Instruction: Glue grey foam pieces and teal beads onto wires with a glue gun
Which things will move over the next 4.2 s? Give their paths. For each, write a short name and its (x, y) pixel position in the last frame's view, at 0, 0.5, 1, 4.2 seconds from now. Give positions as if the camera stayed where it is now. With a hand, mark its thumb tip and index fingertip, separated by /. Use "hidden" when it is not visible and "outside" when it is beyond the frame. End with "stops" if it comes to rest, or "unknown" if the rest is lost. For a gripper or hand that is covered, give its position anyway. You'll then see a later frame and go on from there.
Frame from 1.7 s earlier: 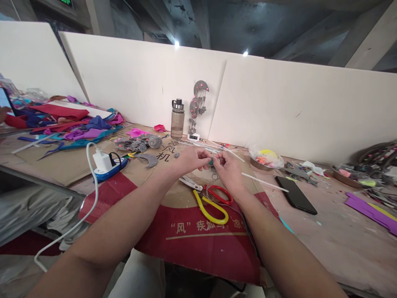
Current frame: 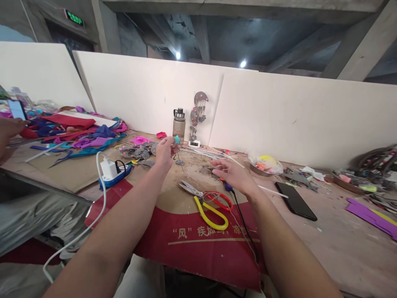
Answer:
thin wire with teal bead: (177, 141) (188, 148) (191, 151) (195, 147)
left hand: (175, 139)/(173, 141) (188, 146)/(184, 147) (191, 148)/(187, 150) (195, 144)/(192, 148)
right hand: (214, 171)/(213, 168) (218, 161)/(222, 161) (227, 160)/(228, 160) unknown

